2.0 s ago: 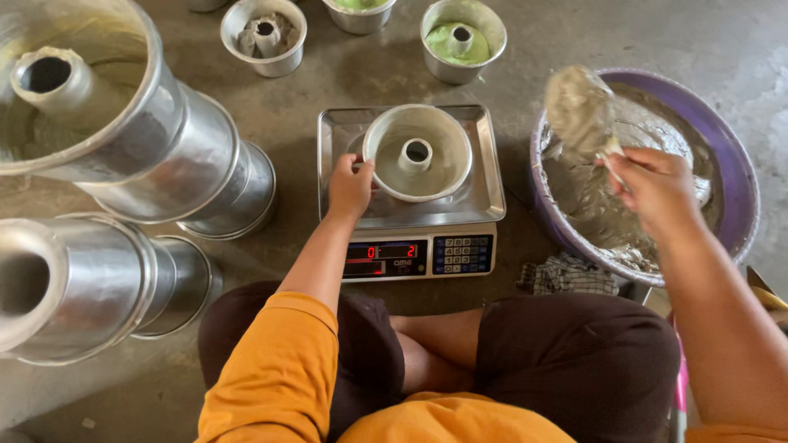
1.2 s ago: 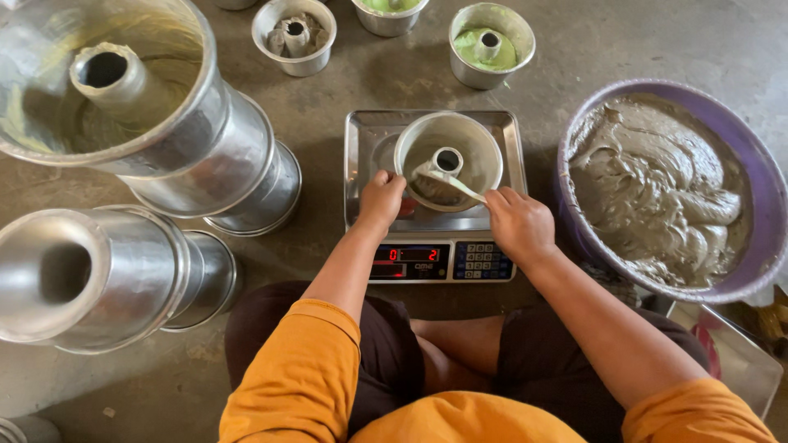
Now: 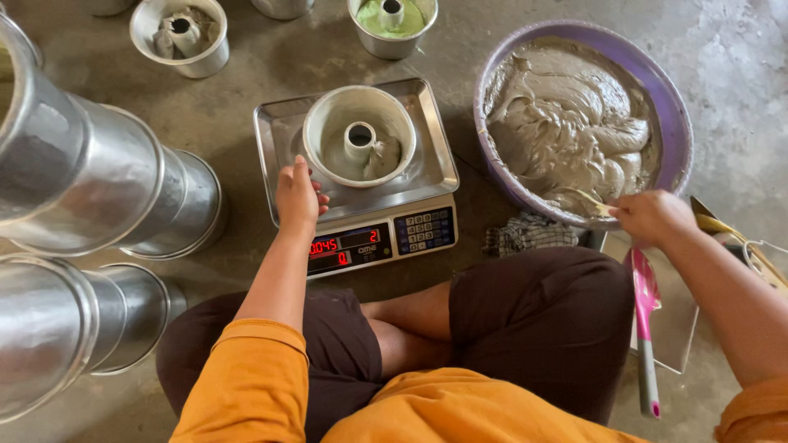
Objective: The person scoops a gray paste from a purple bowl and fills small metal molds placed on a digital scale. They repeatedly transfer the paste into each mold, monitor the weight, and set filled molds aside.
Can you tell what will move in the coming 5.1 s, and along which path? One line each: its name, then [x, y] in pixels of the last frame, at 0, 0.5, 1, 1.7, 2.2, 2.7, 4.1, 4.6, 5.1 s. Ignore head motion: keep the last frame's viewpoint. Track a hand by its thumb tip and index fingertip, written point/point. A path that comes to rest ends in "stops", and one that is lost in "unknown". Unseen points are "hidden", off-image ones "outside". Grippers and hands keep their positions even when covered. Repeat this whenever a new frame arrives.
pale plastic spoon: [589, 202] [528, 129] [384, 156] [397, 139] [584, 147] [537, 178] [382, 174] [490, 68] [604, 210]
small metal tube mold: [359, 137] [364, 137] [363, 141] [367, 140] [372, 145] stops
left hand: [298, 158]/[309, 172] [330, 164]/[334, 165] [305, 150]/[313, 156] [332, 166]/[338, 169] [320, 159]/[324, 167] [316, 162]/[319, 171] [337, 169]/[340, 172] [286, 148]/[290, 158] [282, 148]/[286, 149]
right hand: [614, 211]/[614, 204] [550, 155]/[541, 157] [421, 159]/[418, 155] [424, 156]/[424, 155] [607, 159]/[606, 152] [549, 186]/[549, 188] [432, 183]/[416, 179] [518, 124]/[502, 117] [633, 231]/[633, 225]

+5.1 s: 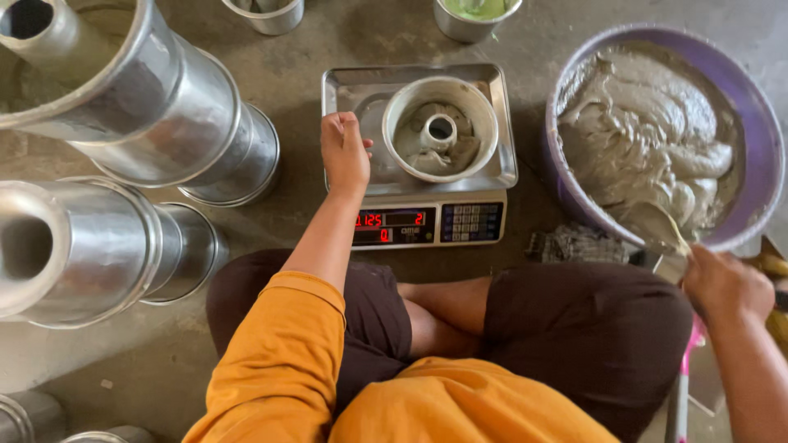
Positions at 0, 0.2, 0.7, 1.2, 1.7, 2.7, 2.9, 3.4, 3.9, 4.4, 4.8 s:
pale plastic spoon: [665, 234] [712, 202] [674, 230] [632, 165] [578, 87] [652, 205] [660, 219] [655, 216] [707, 155] [700, 166] [682, 170]
small metal tube mold: [440, 129] [440, 129] [440, 129] [440, 129] [444, 122] [444, 122] [444, 122] [444, 122] [432, 98] [287, 47] outside
left hand: [348, 116]/[350, 118] [348, 122]/[350, 123] [362, 123]/[367, 129] [392, 138]/[391, 141] [350, 117]/[352, 118] [366, 113]/[371, 115] [367, 115]/[374, 117] [365, 121]/[371, 122] [358, 87]/[381, 103] [263, 44]/[274, 45] outside
right hand: [694, 261]/[694, 256] [736, 235]/[736, 223] [706, 251]/[702, 240] [653, 194]/[645, 190] [569, 138]/[573, 117] [749, 178]/[737, 156] [693, 246]/[688, 230] [684, 242]/[680, 232] [691, 189]/[685, 188] [694, 193]/[679, 206] [669, 182]/[657, 197]

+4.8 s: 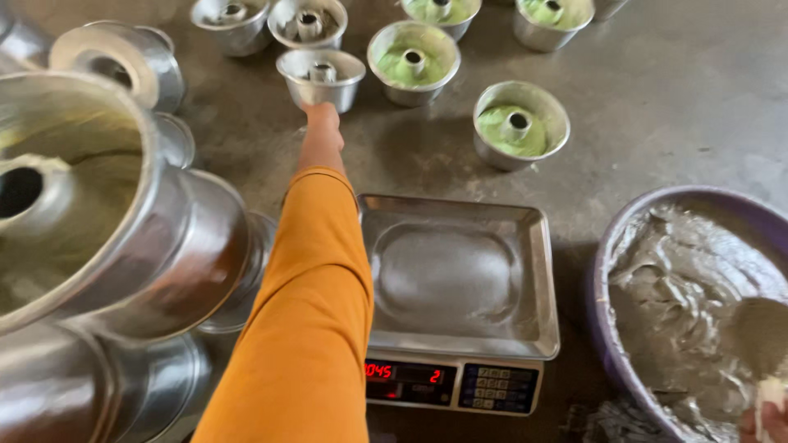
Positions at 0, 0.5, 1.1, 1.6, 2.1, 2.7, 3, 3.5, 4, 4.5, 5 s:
pale plastic spoon: [763, 357] [767, 347] [784, 349] outside [786, 370] outside [738, 358] [641, 353] [744, 314] [475, 307] [469, 315]
small metal tube mold: [43, 394] [43, 394] outside [422, 354] [458, 259] [452, 270] [452, 270] [452, 270] [456, 267] stops
left hand: [289, 84]/[300, 104] [455, 216]/[408, 130] [66, 442]/outside [419, 442]/[365, 335] [403, 280]/[383, 260] [500, 432]/[500, 406] [500, 432]/[511, 400] [457, 343]/[462, 309] [399, 258]/[387, 244] [398, 257]/[401, 255] [405, 258]/[403, 266]
right hand: [746, 367]/[731, 383] [764, 390]/[756, 401] [779, 391]/[759, 394] [785, 412]/[774, 393] [776, 417]/[757, 401] [785, 428]/[768, 405] [755, 405]/[748, 383] [663, 374]/[659, 360] [773, 365]/[755, 342] [522, 334]/[515, 323] [526, 349]/[511, 336]

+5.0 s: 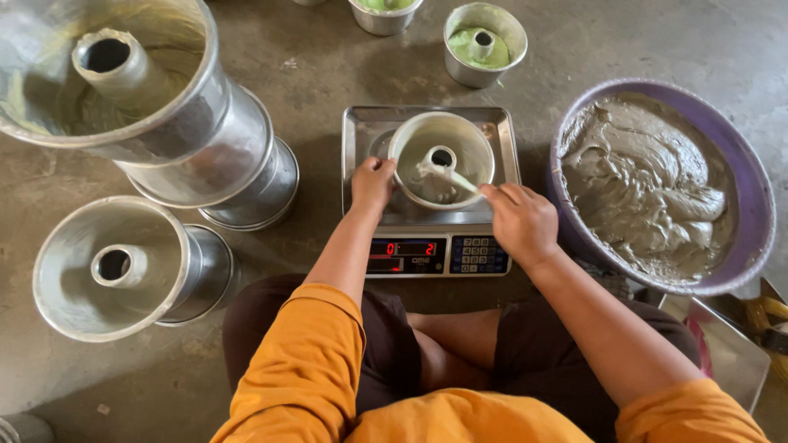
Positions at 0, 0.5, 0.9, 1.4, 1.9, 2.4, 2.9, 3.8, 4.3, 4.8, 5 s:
pale plastic spoon: [451, 177] [647, 127] [625, 244] [625, 191] [463, 183] [498, 150] [668, 246] [633, 144] [452, 174] [508, 132] [730, 120]
small metal tube mold: [441, 160] [448, 163] [448, 161] [452, 159] [452, 159] [452, 159] [433, 146] [438, 154] stops
left hand: [394, 159]/[393, 169] [399, 172]/[388, 181] [397, 172]/[400, 178] [407, 172]/[410, 180] [384, 149]/[392, 161] [400, 158]/[400, 162] [392, 167]/[399, 185] [390, 155]/[381, 175] [391, 153]/[391, 164] [384, 154]/[383, 172] [367, 149]/[369, 163]
right hand: [495, 197]/[483, 187] [650, 181]/[646, 167] [662, 256]/[653, 252] [645, 217]/[641, 210] [500, 203]/[489, 190] [519, 189]/[513, 176] [715, 269]/[695, 252] [649, 180]/[644, 169] [492, 197]/[482, 183] [534, 176]/[518, 168] [720, 189]/[724, 164]

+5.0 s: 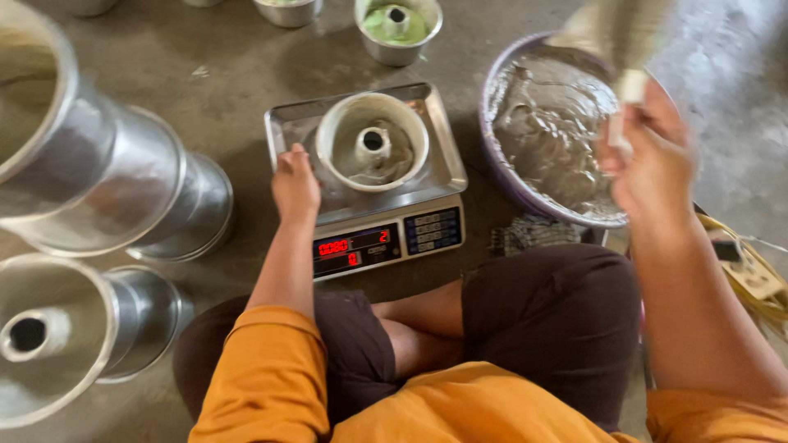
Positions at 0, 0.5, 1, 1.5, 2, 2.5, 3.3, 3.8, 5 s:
pale plastic spoon: [628, 55] [607, 175] [579, 202] [516, 98] [385, 169] [405, 137] [618, 203] [591, 203] [408, 140]
left hand: [299, 147]/[306, 161] [294, 146]/[304, 157] [320, 154]/[323, 159] [297, 146]/[301, 155] [282, 135]/[295, 141] [285, 139]/[301, 144] [297, 143]/[311, 146] [302, 142]/[319, 150] [265, 139]/[289, 135]
right hand: [631, 122]/[630, 98] [647, 200]/[625, 180] [596, 208]/[588, 196] [539, 137]/[534, 123] [427, 187]/[407, 170] [440, 165]/[433, 149] [641, 228]/[643, 218] [612, 212]/[611, 203] [434, 169]/[423, 158]

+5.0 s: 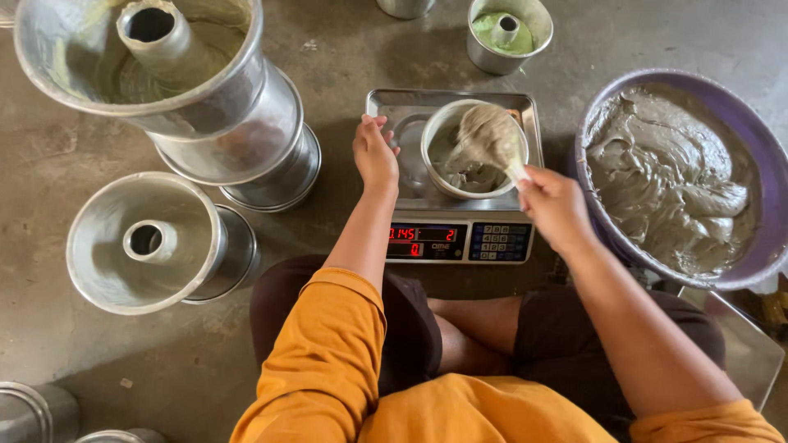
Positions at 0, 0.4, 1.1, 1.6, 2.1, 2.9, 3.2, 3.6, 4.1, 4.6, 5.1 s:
pale plastic spoon: [500, 148] [762, 131] [690, 260] [626, 135] [623, 145] [606, 148] [614, 143] [618, 146] [625, 144] [633, 141] [640, 140]
small metal tube mold: [474, 149] [474, 149] [474, 149] [476, 148] [328, 40] outside stops
small metal tube mold: [145, 241] [145, 241] [145, 241] [145, 241] [145, 241] [145, 241] [145, 241] [156, 222] [171, 242] [471, 150] [468, 135]
left hand: [364, 119]/[384, 120] [382, 120]/[402, 127] [387, 128]/[406, 133] [417, 137]/[436, 160] [309, 37]/[319, 81] [449, 143]/[456, 103] [40, 138]/outside [80, 267]/[90, 264] [99, 279]/[98, 272] [420, 150]/[416, 149] [500, 261]/[513, 244]
right hand: [519, 181]/[509, 168] [749, 213]/[748, 192] [714, 286]/[716, 279] [624, 177]/[605, 171] [618, 187]/[602, 179] [602, 185]/[588, 179] [608, 180]/[596, 172] [610, 180]/[600, 171] [617, 182]/[605, 171] [624, 179]/[612, 170] [629, 179]/[616, 169]

